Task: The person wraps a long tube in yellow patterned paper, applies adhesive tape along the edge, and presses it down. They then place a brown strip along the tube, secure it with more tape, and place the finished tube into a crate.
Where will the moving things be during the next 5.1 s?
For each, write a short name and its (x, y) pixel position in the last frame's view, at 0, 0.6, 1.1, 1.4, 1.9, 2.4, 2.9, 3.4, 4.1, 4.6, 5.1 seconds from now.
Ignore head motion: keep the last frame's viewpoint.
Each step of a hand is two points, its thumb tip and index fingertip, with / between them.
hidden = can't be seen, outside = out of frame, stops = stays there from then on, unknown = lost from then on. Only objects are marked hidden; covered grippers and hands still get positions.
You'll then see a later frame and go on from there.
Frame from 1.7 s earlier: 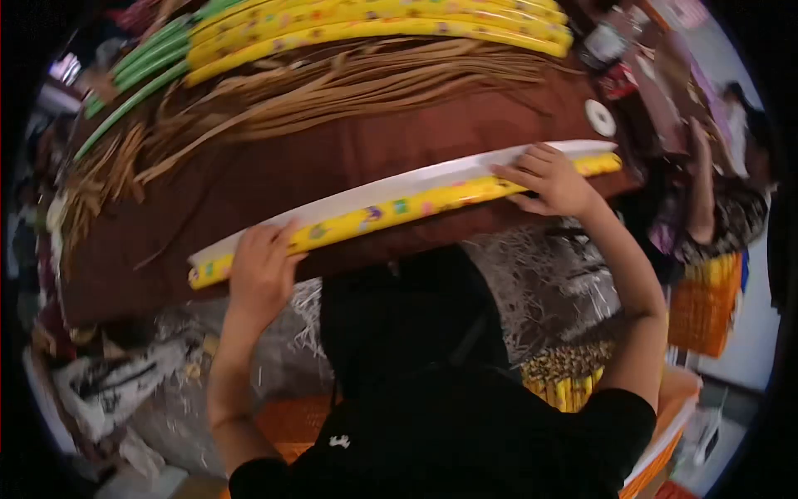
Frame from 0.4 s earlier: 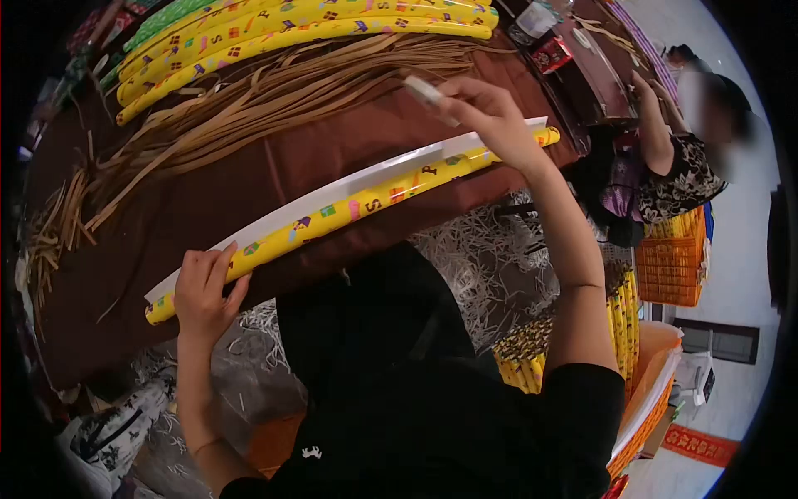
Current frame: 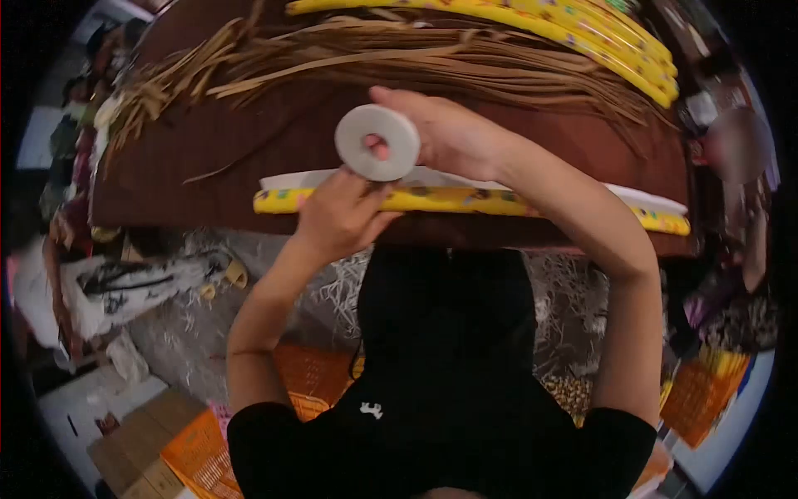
long tube in yellow patterned paper: (480, 200) (523, 207) stops
white tape roll: (377, 142) (310, 142) (307, 154) (297, 161) (290, 167) (301, 163) (322, 122) (346, 68) outside (466, 18) (578, 45)
left hand: (390, 214)/(390, 185) (346, 188)/(342, 169) (334, 185)/(299, 148) (337, 199)/(296, 162) (346, 218)/(305, 185) (340, 209)/(312, 190) (349, 181)/(325, 152) (359, 138)/(334, 116) (374, 71)/(366, 50) (440, 102)/(435, 86) (526, 125)/(527, 102)
right hand: (385, 93)/(360, 134) (366, 157)/(361, 157) (367, 199)/(346, 168) (368, 207)/(344, 174) (365, 210)/(345, 180) (371, 202)/(345, 176) (380, 180)/(360, 149) (390, 132)/(376, 106) (409, 50)/(398, 17) (464, 81)/(464, 47) (550, 105)/(557, 72)

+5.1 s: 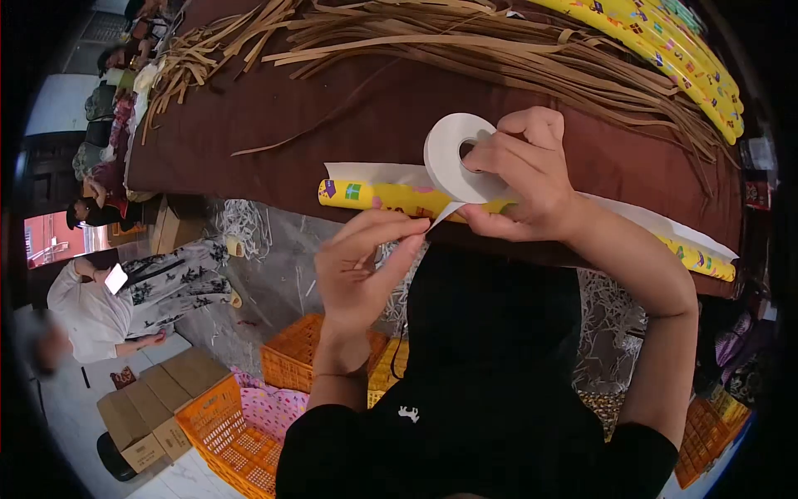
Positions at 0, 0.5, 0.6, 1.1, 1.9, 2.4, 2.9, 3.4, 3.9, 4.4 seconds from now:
white tape roll: (465, 157) (568, 168) (576, 166) (573, 171) (450, 78) (359, 67) (344, 69) (351, 69) stops
left hand: (417, 240)/(417, 215) (488, 209)/(491, 184) (509, 203)/(507, 178) (529, 203)/(528, 187) (314, 124)/(306, 104) (273, 186)/(272, 177) (290, 195)/(287, 192) (294, 198)/(293, 197) stops
right hand: (466, 205)/(473, 167) (543, 200)/(558, 175) (554, 192)/(564, 170) (551, 213)/(554, 201) (444, 103)/(418, 71) (362, 81)/(330, 38) (347, 83)/(318, 46) (351, 83)/(322, 46) (353, 83)/(330, 50) (356, 84)/(332, 50)

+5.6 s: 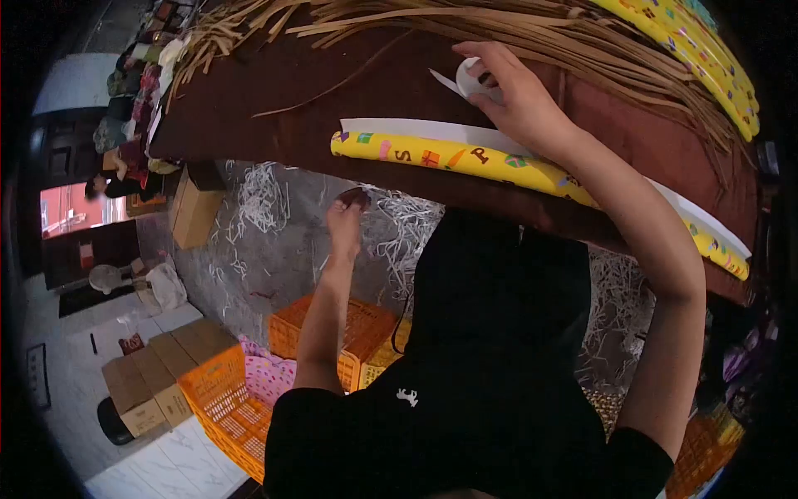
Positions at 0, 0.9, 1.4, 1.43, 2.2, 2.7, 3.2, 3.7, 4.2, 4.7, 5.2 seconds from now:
white tape roll: (480, 80) (494, 76) stops
small white scrap of tape: hidden hidden hidden hidden hidden hidden (339, 202) (464, 181) hidden hidden hidden
left hand: (361, 199)/(360, 189) (361, 186)/(358, 184) (364, 176)/(360, 180) (365, 175)/(360, 180) (364, 184)/(354, 177) (367, 176)/(357, 174) (356, 195)/(344, 191) (455, 196)/(437, 171) (453, 202)/(449, 194) (359, 202)/(362, 200) (367, 174)/(369, 172)
right hand: (477, 97)/(456, 52) (484, 97)/(467, 52) (483, 100)/(467, 53) (483, 100)/(467, 53) (483, 97)/(466, 57) (483, 100)/(466, 60) (478, 94)/(466, 58) (474, 187)/(454, 170) (469, 197)/(455, 188) (477, 167)/(442, 136) (481, 167)/(449, 129)

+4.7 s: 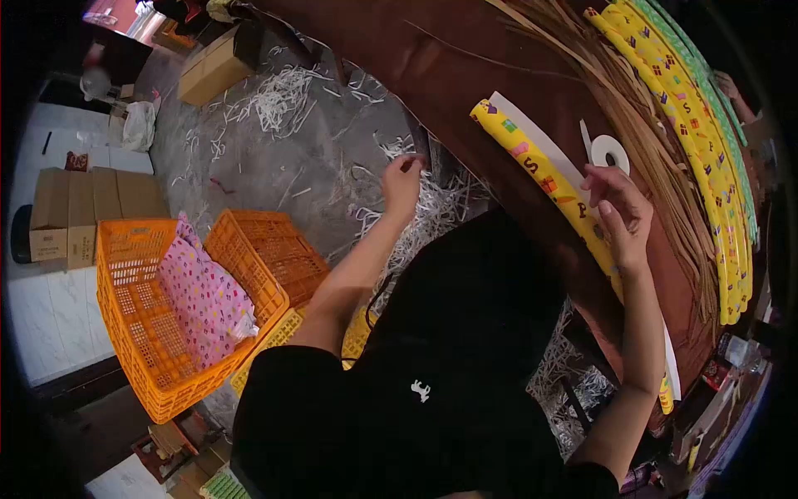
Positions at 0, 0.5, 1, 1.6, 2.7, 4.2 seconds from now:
white tape roll: (610, 157) (610, 157) (610, 157) (610, 157) (610, 157) (573, 173)
left hand: (420, 158)/(421, 159) (432, 142)/(431, 141) (435, 144)/(433, 145) (427, 145)/(430, 139) (433, 163)/(428, 136) (558, 193)/(553, 153)
right hand: (595, 205)/(588, 167) (593, 206)/(589, 167) (593, 204)/(589, 166) (594, 204)/(590, 167) (592, 200)/(589, 163) (614, 148)/(610, 114)

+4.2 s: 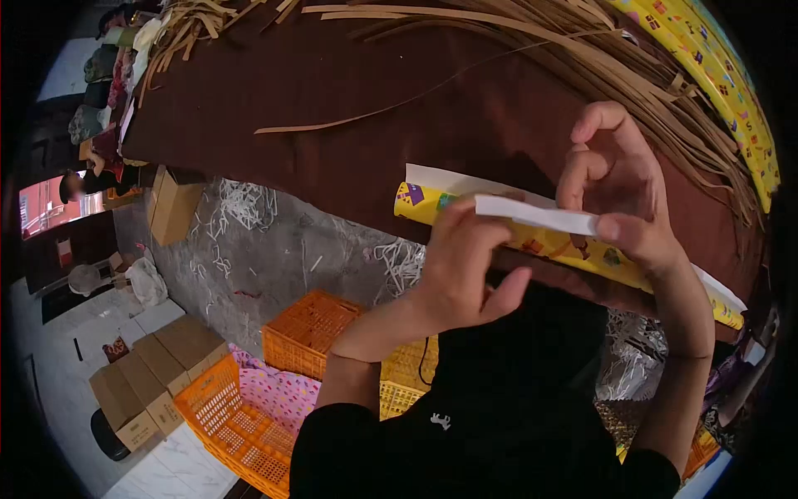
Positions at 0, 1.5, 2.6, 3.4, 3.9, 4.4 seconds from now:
long tube in yellow patterned paper: (611, 259) (593, 256) (588, 256) (584, 256) (598, 262) (595, 259)
white tape roll: (549, 218) (562, 210) (562, 204) (559, 198) stops
left hand: (536, 281)/(511, 226) (419, 178)/(417, 174) (429, 164)/(410, 152) (408, 163)/(390, 155) (443, 216)/(453, 180) (500, 232)/(501, 194)
right hand: (595, 220)/(570, 125) (549, 246)/(529, 224) (539, 219)/(529, 199) (535, 215)/(527, 196) (535, 220)/(530, 195) (534, 222)/(531, 195)

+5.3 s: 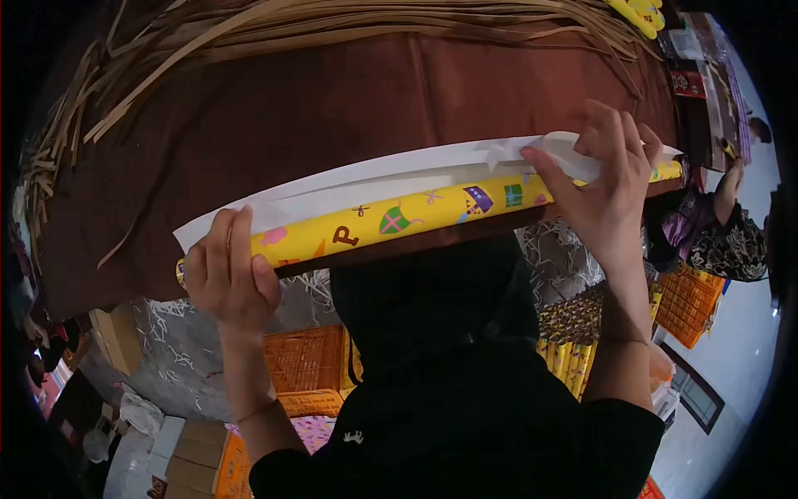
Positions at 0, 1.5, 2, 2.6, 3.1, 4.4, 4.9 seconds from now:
long tube in yellow patterned paper: (524, 190) (512, 195) (532, 187) (575, 177) (584, 176) (581, 180) (580, 183)
white tape roll: (571, 155) (552, 150) (557, 151) (668, 158) (660, 148) (653, 151) (652, 152)
left hand: (251, 254)/(244, 207) (419, 213)/(381, 171) (521, 187)/(507, 148) (519, 192)/(501, 142) (507, 192)/(497, 141) (520, 190)/(509, 141) (627, 178)/(624, 153)
right hand: (541, 155)/(574, 111) (524, 138)/(551, 99) (528, 143)/(553, 104) (647, 150)/(672, 135) (638, 137)/(665, 129) (635, 140)/(662, 133) (638, 144)/(663, 135)

